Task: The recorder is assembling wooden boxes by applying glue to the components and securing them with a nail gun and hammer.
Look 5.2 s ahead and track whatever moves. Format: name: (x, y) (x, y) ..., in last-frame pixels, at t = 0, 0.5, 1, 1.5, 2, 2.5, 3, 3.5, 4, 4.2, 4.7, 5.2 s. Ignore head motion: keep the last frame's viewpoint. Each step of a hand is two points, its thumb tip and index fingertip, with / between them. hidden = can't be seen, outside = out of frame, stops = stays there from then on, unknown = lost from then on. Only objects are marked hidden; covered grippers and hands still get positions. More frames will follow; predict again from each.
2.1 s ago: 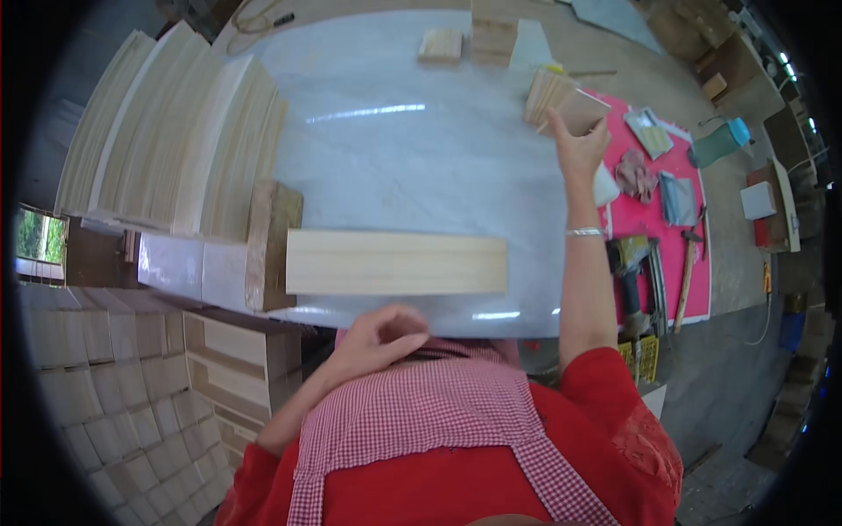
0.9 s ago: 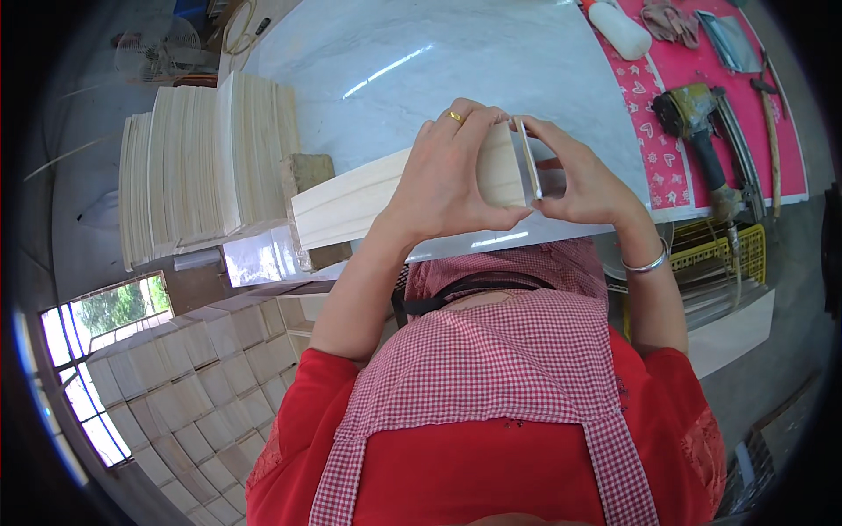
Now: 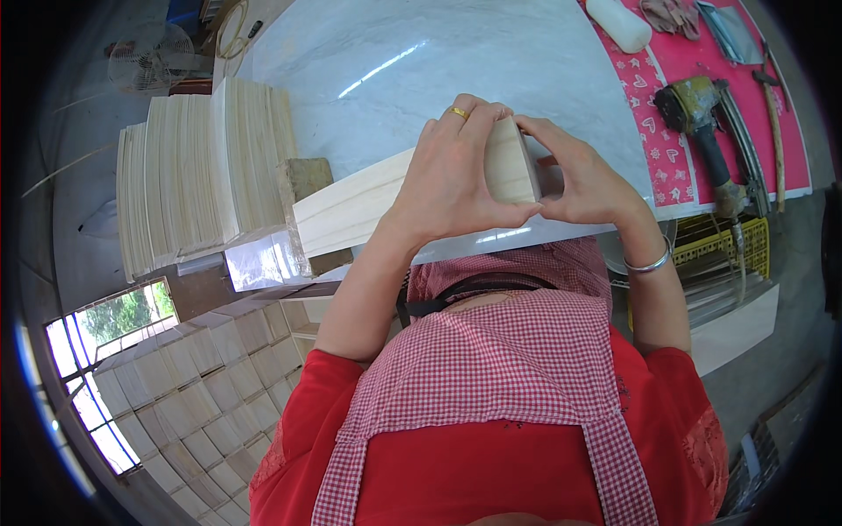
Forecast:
long wooden board with attached end piece: (392, 193) (392, 193) (391, 193) (391, 191) (390, 192) (391, 190) (388, 186) (384, 184) (385, 186) (388, 186) (402, 184) (401, 178)
pneumatic nail gun: (692, 109) (692, 109) (692, 109) (692, 109) (692, 109) (692, 109) (692, 109) (692, 109) (692, 109) (692, 109) (695, 105) (712, 101)
right hand: (538, 201)/(517, 119) (539, 202)/(516, 122) (536, 258)/(535, 168) (516, 120)/(500, 122) (509, 118)/(498, 140) (536, 182)/(522, 130) (527, 217)/(533, 190) (530, 205)/(535, 191) (511, 205)/(535, 137) (520, 240)/(539, 171) (708, 158)/(728, 130) (711, 150)/(723, 116)

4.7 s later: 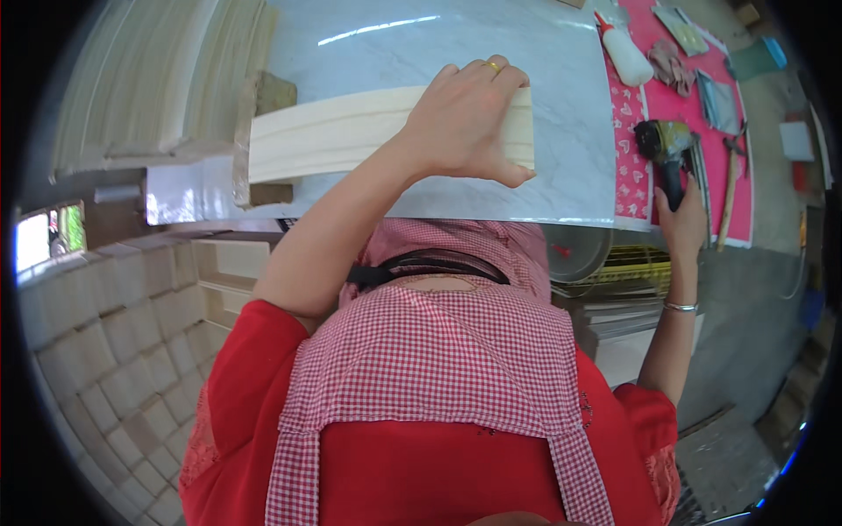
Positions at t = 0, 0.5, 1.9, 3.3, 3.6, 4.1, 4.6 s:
long wooden board with attached end piece: (382, 125) (378, 121) (379, 124) (384, 128) (384, 128) (400, 150) (453, 130)
small square wooden panel: hidden hidden hidden (512, 171) (512, 171) (533, 132) (545, 110)
pneumatic nail gun: (666, 145) (695, 140) (652, 122) (714, 124) (693, 144) (680, 145) (680, 145)
left hand: (518, 164)/(517, 86) (524, 164)/(525, 82) (535, 167)/(501, 89) (498, 462)/(554, 432) (420, 424)/(474, 374) (374, 151)/(355, 127) (441, 166)/(443, 136)
right hand: (662, 191)/(687, 174) (679, 179)/(695, 157) (647, 177)/(655, 126) (715, 171)/(727, 143) (695, 189)/(713, 157) (614, 82)/(641, 63) (614, 45)/(652, 50)

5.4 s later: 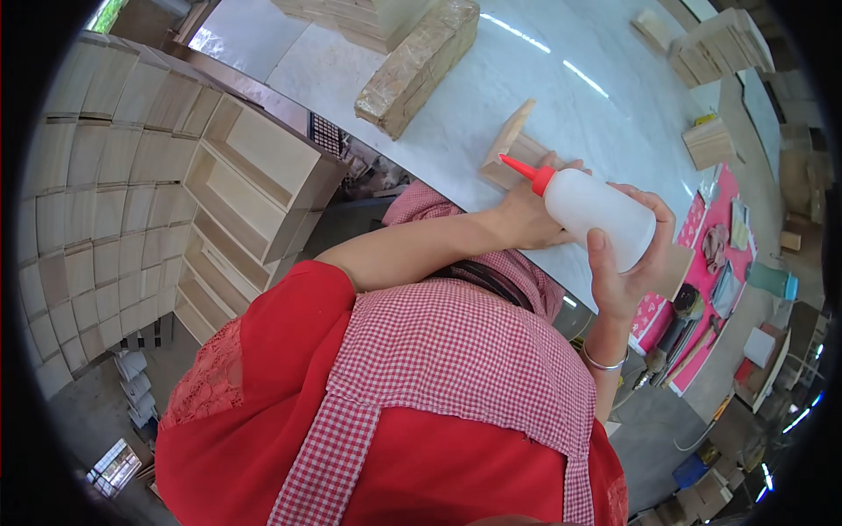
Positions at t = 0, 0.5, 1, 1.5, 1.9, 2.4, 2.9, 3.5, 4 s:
long wooden board with attached end piece: (579, 221) (580, 233) (589, 223) (575, 206) (550, 178) (554, 179) (554, 178) (553, 177) (569, 188)
small square wooden panel: (674, 271) (678, 273) (674, 274) (644, 264) (639, 246) (638, 244) (638, 244) (638, 244) (649, 256)
white glue bottle with red nozzle: (595, 213) (593, 193) (615, 153) (694, 226) (705, 334) (704, 336) (720, 307) (724, 311) (697, 220)
left hand: (582, 236)/(595, 197) (579, 232)/(599, 198) (575, 240)/(593, 199) (556, 224)/(579, 188) (532, 193)/(562, 161) (529, 192)/(558, 159) unknown
right hand: (590, 228)/(639, 191) (585, 223)/(642, 187) (603, 174)/(655, 149) (691, 243)/(713, 227) (705, 346)/(719, 331) (690, 338)/(712, 328) (708, 301)/(727, 298) (709, 310)/(723, 314) (691, 222)/(700, 231)

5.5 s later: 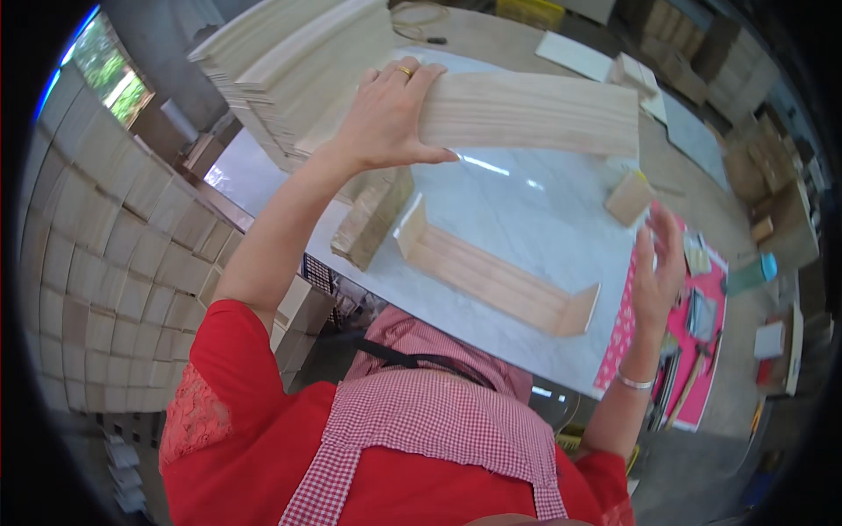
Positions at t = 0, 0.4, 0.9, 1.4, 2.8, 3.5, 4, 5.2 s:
small square wooden panel: (578, 312) (578, 312) hidden hidden (540, 301) (539, 299) (540, 297) (548, 293)
long pale wooden board: (493, 110) (560, 212) (519, 217) (482, 227) (472, 244) (469, 247) (469, 245) (472, 239)
left hand: (446, 150)/(438, 68) (482, 199)/(487, 148) (568, 341)/(612, 269) (574, 337)/(603, 277) (536, 322)/(569, 266) (535, 323)/(565, 265) (537, 320)/(567, 265) (533, 314)/(566, 264)
right hand: (641, 232)/(659, 210) (646, 282)/(656, 257) (617, 312)/(622, 299) (613, 326)/(655, 299) (524, 326)/(561, 271) (523, 325)/(561, 269) (521, 324)/(561, 274) (517, 343)/(556, 317)

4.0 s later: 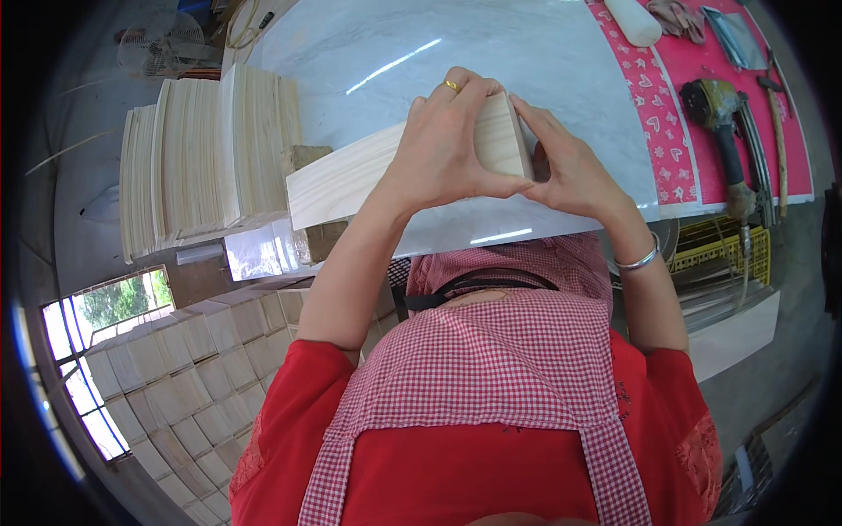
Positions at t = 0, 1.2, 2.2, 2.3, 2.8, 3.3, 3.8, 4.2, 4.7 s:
pneumatic nail gun: (712, 108) (712, 108) (712, 108) (712, 108) (712, 108) (712, 108) (712, 108) (717, 103) (689, 93)
long pale wooden board: (387, 164) (386, 159) (386, 163) (385, 164) (385, 162) (383, 161) (393, 160) (403, 144) (406, 136)
left hand: (518, 179)/(498, 92) (510, 175)/(495, 92) (510, 180)/(498, 93) (507, 181)/(496, 95) (504, 184)/(493, 96) (512, 178)/(496, 90) (523, 169)/(502, 85) (535, 159)/(512, 80) (535, 157)/(513, 80)
right hand: (517, 189)/(514, 102) (514, 221)/(529, 164) (523, 107)/(511, 89) (513, 103)/(498, 103) (505, 105)/(497, 125) (525, 168)/(512, 100) (628, 125)/(655, 81) (721, 142)/(744, 113) (711, 150)/(721, 128)

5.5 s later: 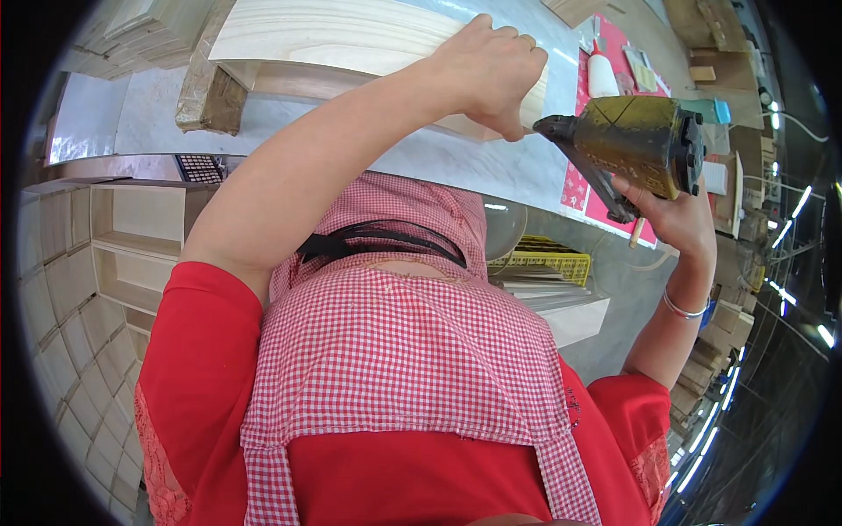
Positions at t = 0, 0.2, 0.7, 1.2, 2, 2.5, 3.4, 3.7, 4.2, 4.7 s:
long wooden board with attached end piece: (322, 84) (322, 84) (322, 84) (322, 84) (416, 100) (461, 115) (471, 116) (473, 115) (467, 112) (476, 117)
pneumatic nail gun: (629, 142) (630, 136) (639, 83) (630, 72) (685, 188) (689, 152) (585, 13) outside outside outside
long pale wooden board: (382, 38) (379, 36) (378, 41) (377, 44) (418, 48) (506, 66) (494, 75) (495, 74) (484, 71) (493, 76)
left hand: (508, 123)/(519, 67) (509, 123)/(518, 64) (512, 130)/(504, 66) (513, 131)/(506, 66) (419, 117)/(412, 77) (413, 148)/(421, 143) (431, 15)/(427, 31) (434, 14)/(434, 28) (427, 97)/(426, 15) (429, 100)/(435, 15)
right hand: (619, 180)/(628, 148) (620, 175)/(628, 142) (627, 122)/(634, 98) (621, 115)/(633, 93) (665, 206)/(675, 189) (670, 178)/(682, 156) (607, 88)/(596, 31) (583, 66)/(572, 12) (588, 63)/(583, 30) (584, 59)/(585, 25)

